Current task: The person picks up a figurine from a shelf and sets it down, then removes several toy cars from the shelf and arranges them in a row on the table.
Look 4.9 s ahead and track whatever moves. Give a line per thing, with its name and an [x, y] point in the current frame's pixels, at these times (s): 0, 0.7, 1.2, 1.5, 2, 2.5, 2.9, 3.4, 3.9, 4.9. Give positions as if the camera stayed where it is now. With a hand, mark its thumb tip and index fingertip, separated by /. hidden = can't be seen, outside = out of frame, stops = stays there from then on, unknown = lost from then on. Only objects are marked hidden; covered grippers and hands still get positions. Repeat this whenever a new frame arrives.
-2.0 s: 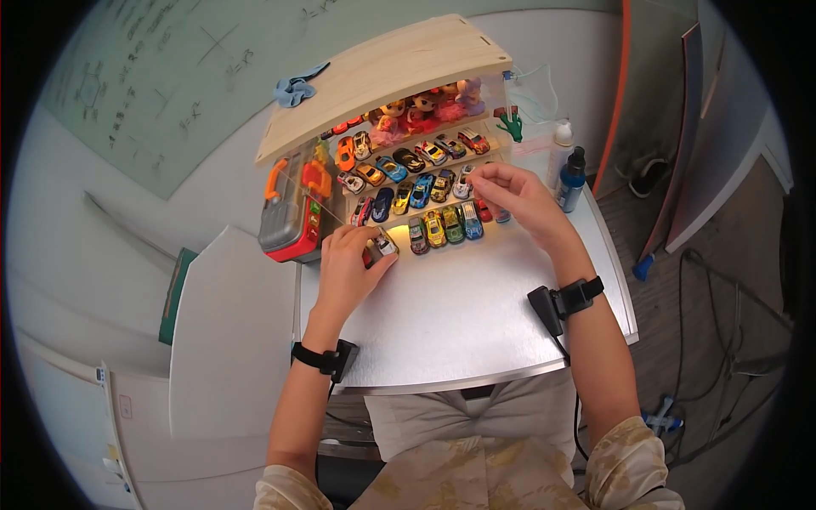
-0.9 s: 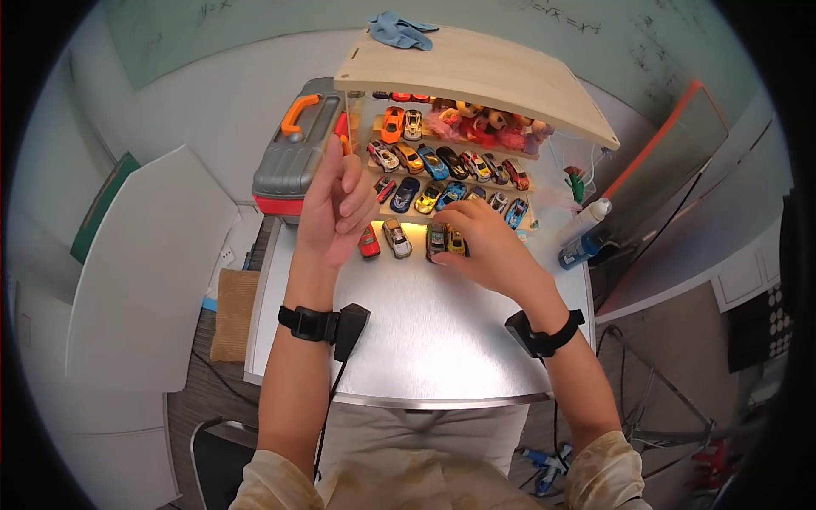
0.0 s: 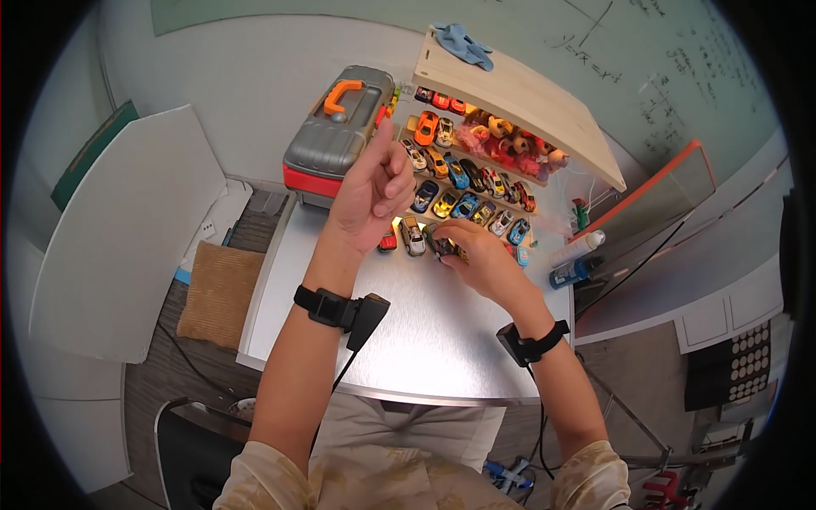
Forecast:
green toy car: hidden hidden [483, 257] [481, 266] [477, 310] stops
blue and white toy car: hidden hidden [496, 264] [497, 276] [494, 315] stops
small red toy car: [537, 263] [537, 263] [537, 263] [537, 263] [537, 263] [537, 263] [537, 263] [544, 334] hidden hidden
clear display case cover: [497, 149] [502, 149] [504, 153] [506, 153] [502, 154] [512, 161] [517, 163] [515, 158] [513, 157] [508, 155]
right hand: [446, 261]/[438, 236] [457, 252]/[460, 226] [483, 272]/[487, 242] [487, 290]/[490, 258] [486, 334]/[490, 300] [527, 358]/[551, 327] [570, 314]/[576, 296] [532, 339]/[538, 321] [506, 286]/[515, 266] [471, 264]/[467, 239]

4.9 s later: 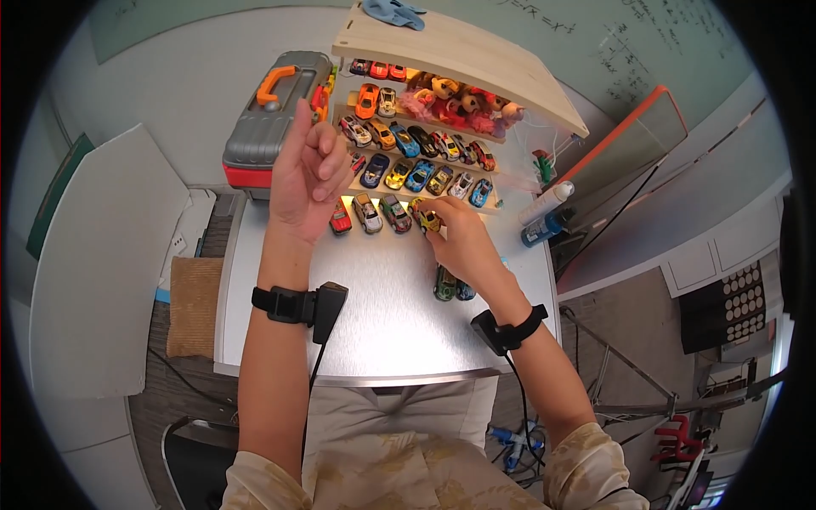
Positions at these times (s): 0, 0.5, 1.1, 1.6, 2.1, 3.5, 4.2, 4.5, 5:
green toy car: [445, 282] [446, 281] [458, 227] [450, 217] stops
small light blue toy bus: [499, 270] [499, 270] [499, 270] [499, 270] [499, 270] [499, 270] [506, 225] [501, 222] [499, 225]
right hand: [432, 233]/[423, 208] [449, 304]/[444, 257] [465, 246]/[459, 211] [453, 235]/[457, 205] [463, 234]/[475, 209] [489, 227]/[500, 218] [501, 233]/[509, 216] [496, 231]/[503, 211] [522, 270]/[528, 249]

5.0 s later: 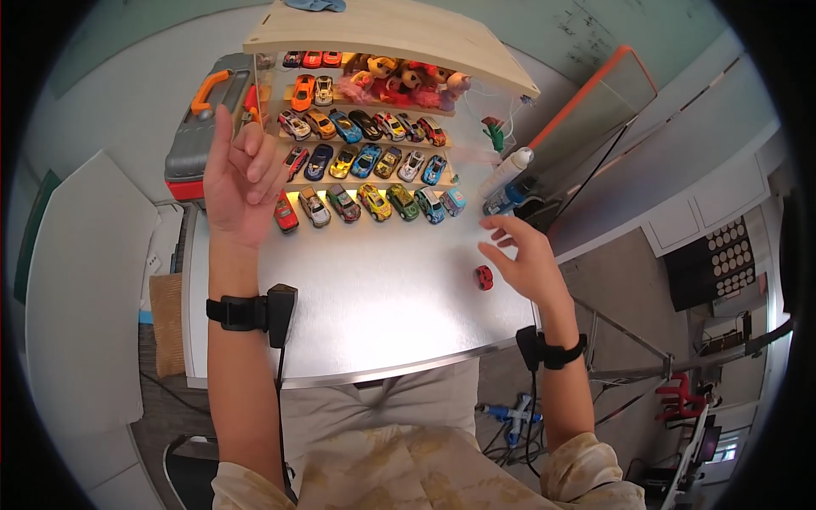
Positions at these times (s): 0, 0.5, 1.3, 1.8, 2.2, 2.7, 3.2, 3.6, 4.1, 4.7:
small red toy car: [483, 277] [430, 292] [390, 297] stops
clear display case cover: [380, 93] [384, 97] [376, 99] [382, 98] [380, 98] [380, 96] [399, 105] [389, 106] [389, 112] [403, 114]
left hand: [218, 112]/[242, 155] [225, 111]/[246, 159] [223, 113]/[249, 156] [226, 112]/[251, 157] [225, 112]/[253, 156] [224, 111]/[250, 154] [230, 108]/[254, 152] [221, 113]/[248, 153] [289, 124]/[284, 162] [296, 211]/[277, 197]
right hand: [482, 247]/[487, 223] [442, 304]/[442, 285] [396, 346]/[364, 307] [407, 350]/[394, 299] [357, 355]/[356, 309] [424, 316]/[411, 286] [515, 288]/[520, 268] [463, 215]/[464, 183] [470, 150]/[446, 144] [476, 154]/[451, 145]

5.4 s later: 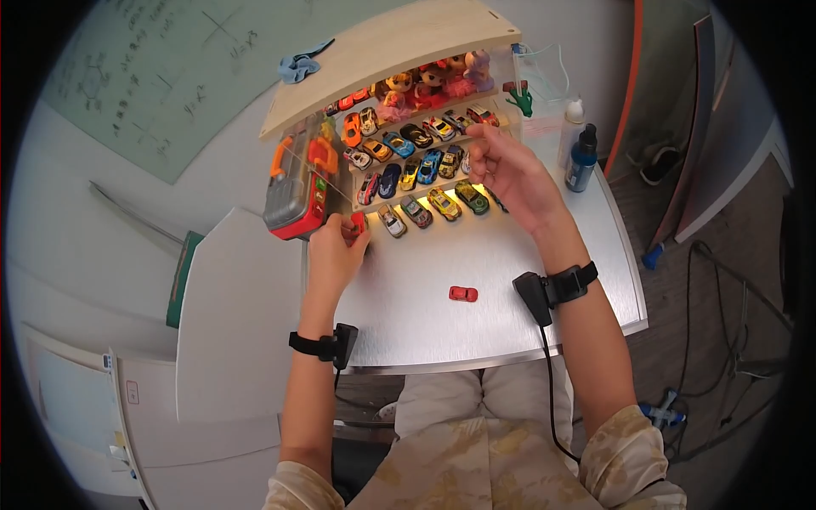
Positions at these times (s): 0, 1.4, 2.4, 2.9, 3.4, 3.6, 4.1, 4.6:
clear display case cover: [398, 127] [401, 127] [404, 125] [400, 127] [404, 124] [403, 125] [391, 126] [376, 136]
left hand: [367, 232]/[349, 227] [358, 302]/[357, 292] [394, 254]/[391, 232] [387, 257]/[394, 210] [380, 256]/[386, 205] [380, 255]/[384, 205] [288, 180]/[310, 189] [300, 185]/[322, 197]
right hand: [492, 128]/[468, 132] [497, 128]/[471, 130] [501, 128]/[474, 129] [497, 129]/[472, 129] [501, 128]/[475, 127] [501, 128]/[475, 127] [483, 136]/[462, 137] [412, 221]/[404, 205]

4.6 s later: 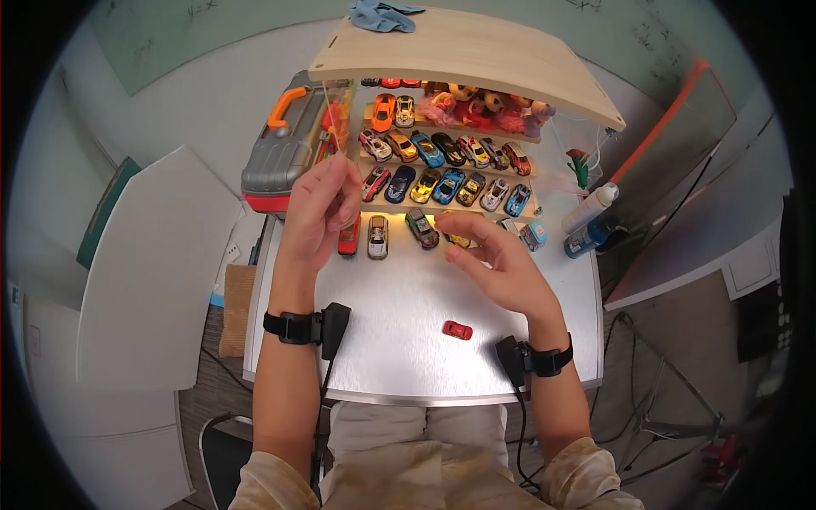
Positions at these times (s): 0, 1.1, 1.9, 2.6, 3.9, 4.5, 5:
gray and green toy car: [422, 228] [417, 236] [433, 228] [441, 212] stops
clear display case cover: [456, 143] [423, 143] [444, 130] [463, 142] hidden hidden [465, 142]
left hand: [332, 157]/[353, 183] [326, 155]/[350, 183] [368, 173]/[379, 177] [437, 230]/[433, 193] unknown
right hand: [450, 249]/[441, 226] [423, 267]/[405, 243] [437, 227]/[423, 192] [458, 231]/[457, 186] [460, 235]/[459, 192] stops

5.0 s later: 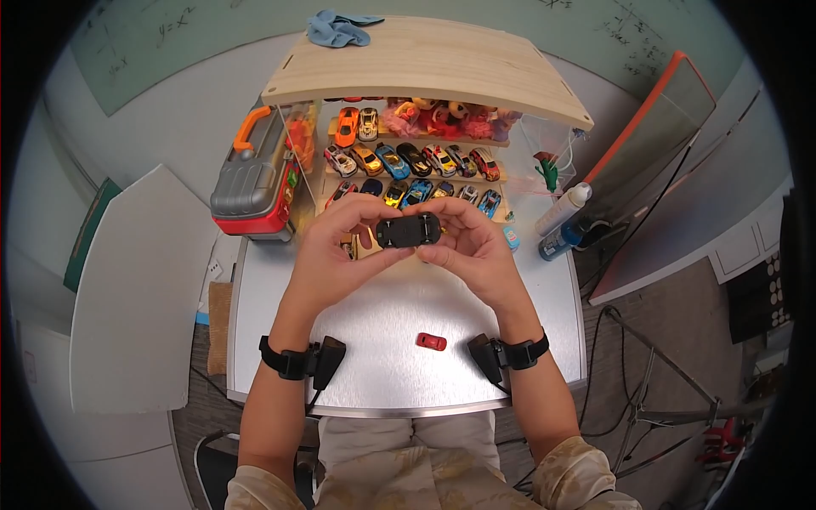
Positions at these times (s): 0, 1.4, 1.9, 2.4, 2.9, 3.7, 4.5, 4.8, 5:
gray and green toy car: [408, 231] [420, 218] [373, 265] [375, 276] [377, 276] [367, 255] [354, 257] stops
clear display case cover: [425, 154] [416, 152] [384, 145] [367, 150] [366, 149] [356, 149] stops
left hand: [398, 254]/[394, 217] [368, 221]/[362, 185] [301, 191]/[312, 175] [291, 188]/[303, 175] [288, 188]/[301, 174] [278, 187]/[294, 172] stops
right hand: [422, 251]/[421, 207] [426, 239]/[424, 203] [397, 257]/[374, 250] [399, 301]/[372, 291] [382, 304]/[375, 257] [369, 279]/[364, 240] [343, 276]/[335, 241] stops

